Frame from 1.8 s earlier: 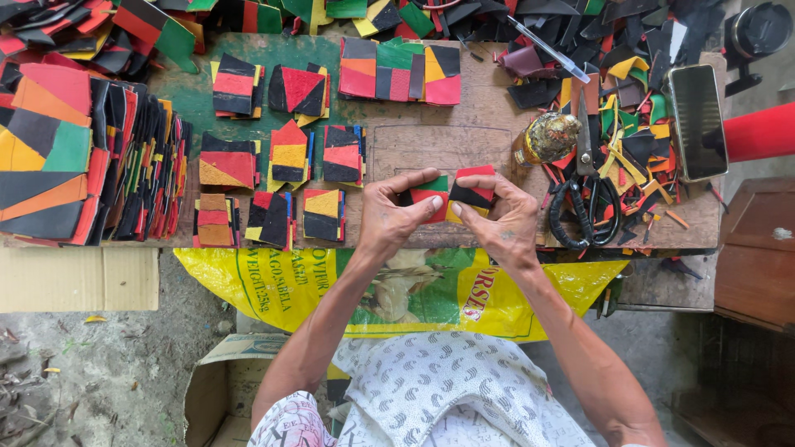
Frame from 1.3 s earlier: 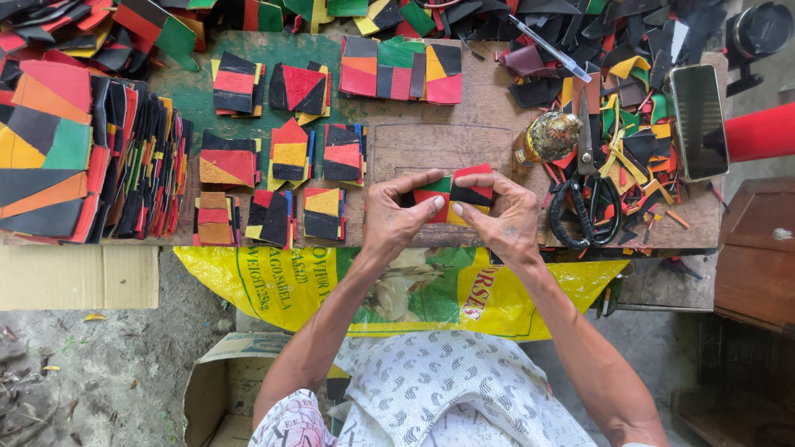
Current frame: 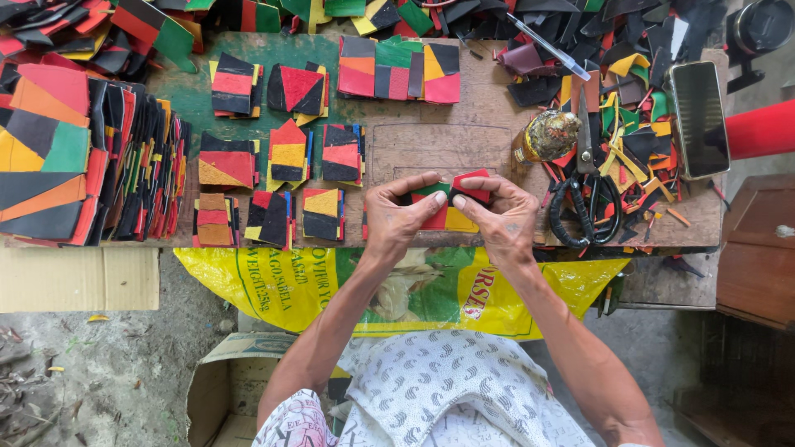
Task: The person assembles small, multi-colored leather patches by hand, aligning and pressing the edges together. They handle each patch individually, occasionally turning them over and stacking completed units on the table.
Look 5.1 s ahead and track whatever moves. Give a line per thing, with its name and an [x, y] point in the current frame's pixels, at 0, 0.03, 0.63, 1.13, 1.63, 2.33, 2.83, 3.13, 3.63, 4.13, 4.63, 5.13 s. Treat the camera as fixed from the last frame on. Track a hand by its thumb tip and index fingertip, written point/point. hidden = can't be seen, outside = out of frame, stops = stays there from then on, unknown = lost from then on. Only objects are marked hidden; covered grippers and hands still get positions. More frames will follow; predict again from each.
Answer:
green, black and red leather patch: [430, 205] [430, 205] [429, 206] [427, 209] [425, 213] [425, 216] [422, 202] [444, 191] [458, 186] [473, 182] stops
red, black and yellow leather patch: [468, 201] [468, 201] [467, 202] [467, 205] [464, 211] [462, 215] [463, 192] [491, 184] [501, 176] [520, 185] [520, 181] [517, 179]
red leather patch with black stripe: hidden hidden hidden hidden hidden hidden hidden [390, 220] [389, 223] [410, 179] [417, 179] [423, 179]
left hand: [442, 198]/[437, 177] [443, 198]/[437, 177] [440, 198]/[435, 177] [438, 197]/[431, 170] [437, 198]/[430, 183] [439, 200]/[430, 188] [428, 183]/[426, 171] [397, 176]/[384, 140] [380, 217]/[389, 211] [419, 210]/[415, 184] [419, 198]/[416, 171] [425, 196]/[421, 169]
right hand: [459, 201]/[465, 184] [459, 201]/[465, 184] [456, 201]/[463, 184] [455, 198]/[477, 157] [455, 202]/[470, 167] [452, 203]/[471, 172] [478, 192]/[478, 165] [469, 200]/[472, 189] [471, 211]/[481, 183] [477, 202]/[494, 179] [485, 198]/[491, 177] [479, 193]/[484, 174]

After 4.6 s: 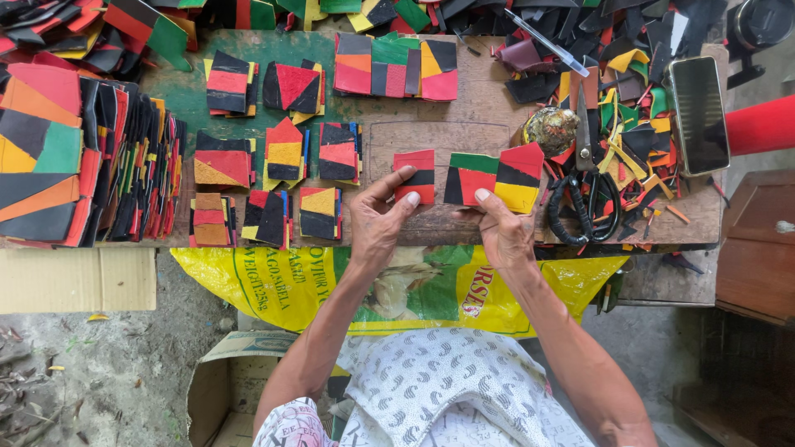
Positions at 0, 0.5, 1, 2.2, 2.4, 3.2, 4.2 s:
green, black and red leather patch: [471, 180] [468, 181] [466, 181] [467, 184] [467, 184] [457, 200] [460, 210]
red, black and yellow leather patch: [518, 178] [515, 176] [512, 176] [513, 183] [513, 183] [489, 202] [493, 221]
red leather patch with black stripe: [414, 176] [420, 177] [422, 177] [421, 180] [422, 180] [422, 187] [421, 192]
left hand: [416, 196]/[413, 168] [423, 194]/[419, 166] [423, 195]/[419, 167] [430, 196]/[419, 169] [431, 196]/[418, 169] [437, 206]/[425, 163] [432, 203]/[426, 172]
right hand: [483, 195]/[489, 174] [477, 190]/[482, 171] [474, 191]/[477, 175] [459, 201]/[471, 180] [459, 202]/[469, 180] [473, 196]/[492, 146] [451, 205]/[450, 156]

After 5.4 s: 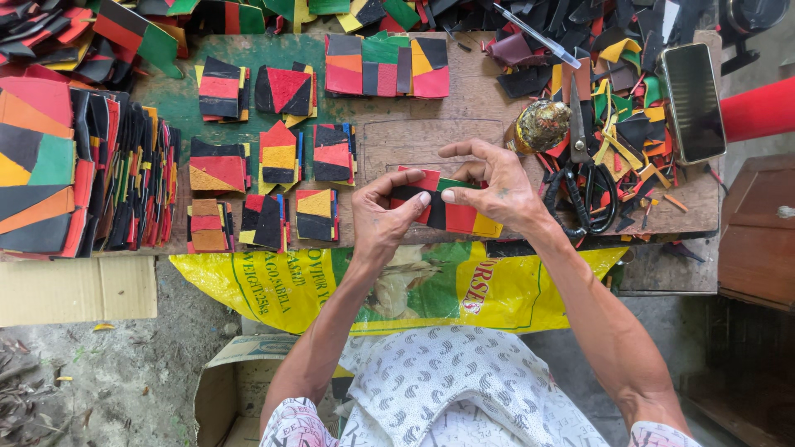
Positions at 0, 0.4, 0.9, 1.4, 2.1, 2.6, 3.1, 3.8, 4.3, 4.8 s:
green, black and red leather patch: [455, 209] [452, 209] [451, 209] [448, 210] [445, 217] [444, 217] [443, 215] [446, 212] [429, 180] [428, 181]
red, black and yellow leather patch: [489, 220] [484, 222] [484, 222] [480, 224] [475, 228] [472, 230] [475, 228] [468, 224] [460, 177] [475, 174]
red leather patch with black stripe: [414, 194] [412, 195] [413, 194] [410, 194] [409, 198] [410, 191] [410, 192] [420, 186] [385, 168] [380, 185]
left hand: [427, 196]/[421, 173] [429, 194]/[420, 176] [427, 185]/[421, 172] [426, 186]/[417, 171] [428, 191]/[418, 178] [428, 190]/[402, 152] [430, 189]/[410, 158] [430, 202]/[406, 164] [403, 183]/[380, 165] [397, 200]/[387, 186]
right hand: [445, 200]/[443, 154] [443, 200]/[444, 158] [443, 195]/[446, 156] [444, 192]/[444, 157] [441, 197]/[440, 158] [444, 198]/[443, 155] [443, 195]/[445, 154] [442, 194]/[456, 145] [444, 239]/[447, 220] [427, 196]/[446, 169]

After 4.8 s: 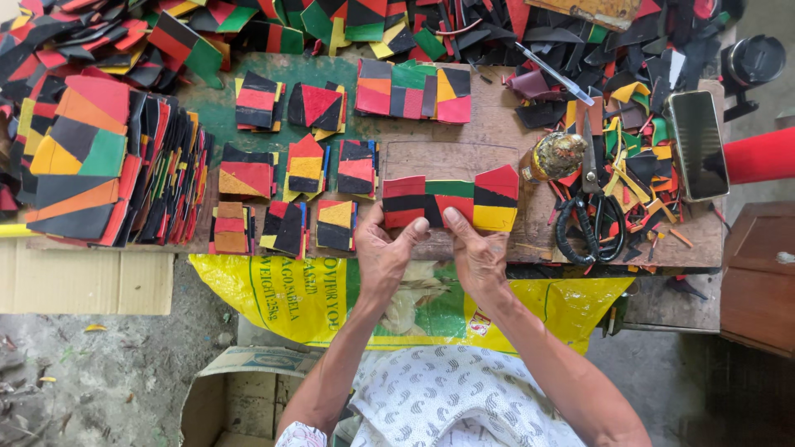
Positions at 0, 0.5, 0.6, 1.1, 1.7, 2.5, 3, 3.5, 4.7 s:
green, black and red leather patch: [450, 202] [434, 213] [428, 213] [363, 222] [61, 161] stops
red, black and yellow leather patch: [496, 199] [480, 215] [475, 214] [399, 188] [67, 104] [56, 106] stops
red leather patch with black stripe: [404, 202] [388, 212] [381, 213] [318, 247] [37, 218] [46, 220] stops
small stack of leather patches: [337, 226] [337, 226] [337, 226] [337, 226] [337, 226] [337, 226] [337, 226] [330, 224] [432, 201]
yellow and black leather patch: [334, 225] [334, 225] [334, 225] [334, 225] [334, 225] [334, 225] [334, 225] [327, 216] [430, 188]
left hand: [421, 218]/[410, 204] [410, 220]/[393, 213] [405, 223]/[389, 214] [322, 234]/[315, 212] [31, 208]/outside [94, 201]/outside [339, 254]/[338, 222] [345, 258]/[342, 229] [431, 232]/[448, 189]
right hand: [448, 216]/[468, 192] [425, 228]/[443, 204] [421, 227]/[437, 204] [406, 237]/[405, 217] [419, 234]/[419, 208] [425, 235]/[423, 212] [425, 237]/[423, 226] [427, 236]/[425, 220] [474, 217]/[477, 201]

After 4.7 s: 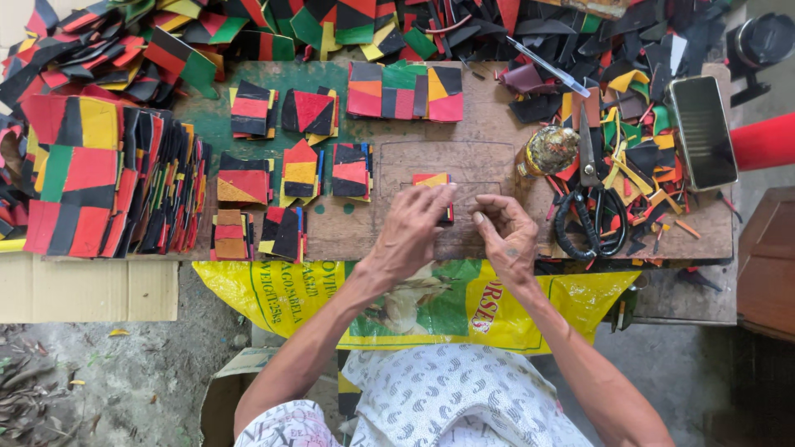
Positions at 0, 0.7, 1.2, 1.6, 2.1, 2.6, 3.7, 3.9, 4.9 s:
yellow and black leather patch: [431, 186] [439, 187] [435, 189] [479, 178] [451, 238] [459, 219] [472, 196] stops
leather patch with green, black and red bands: hidden hidden hidden hidden hidden [395, 172] [433, 198] stops
left hand: [434, 230]/[448, 186] [420, 205]/[434, 172] [421, 218]/[414, 190] [433, 224]/[432, 191] [427, 215]/[428, 203] [392, 171]/[384, 155] [439, 210]/[433, 176] stops
right hand: [476, 213]/[479, 197] [446, 212]/[441, 171] [453, 197]/[450, 185] [474, 194]/[489, 173] [455, 251]/[454, 235] [457, 235]/[462, 213] [475, 204]/[475, 193] stops

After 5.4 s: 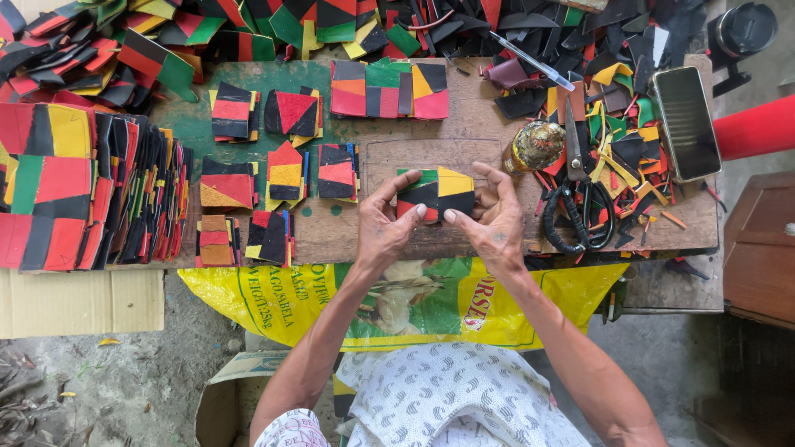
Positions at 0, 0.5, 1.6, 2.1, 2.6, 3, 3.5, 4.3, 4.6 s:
left hand: [426, 207]/[419, 172] [427, 205]/[415, 172] [431, 207]/[413, 172] [433, 209]/[411, 171] [439, 211]/[424, 175] [438, 205]/[430, 172] [438, 206]/[430, 176] [443, 202]/[432, 182] [439, 202]/[432, 182]
right hand: [447, 215]/[472, 169] [445, 214]/[456, 189] [443, 217]/[453, 193] [443, 215]/[453, 192] [449, 219]/[456, 194] [455, 208]/[460, 193] stops

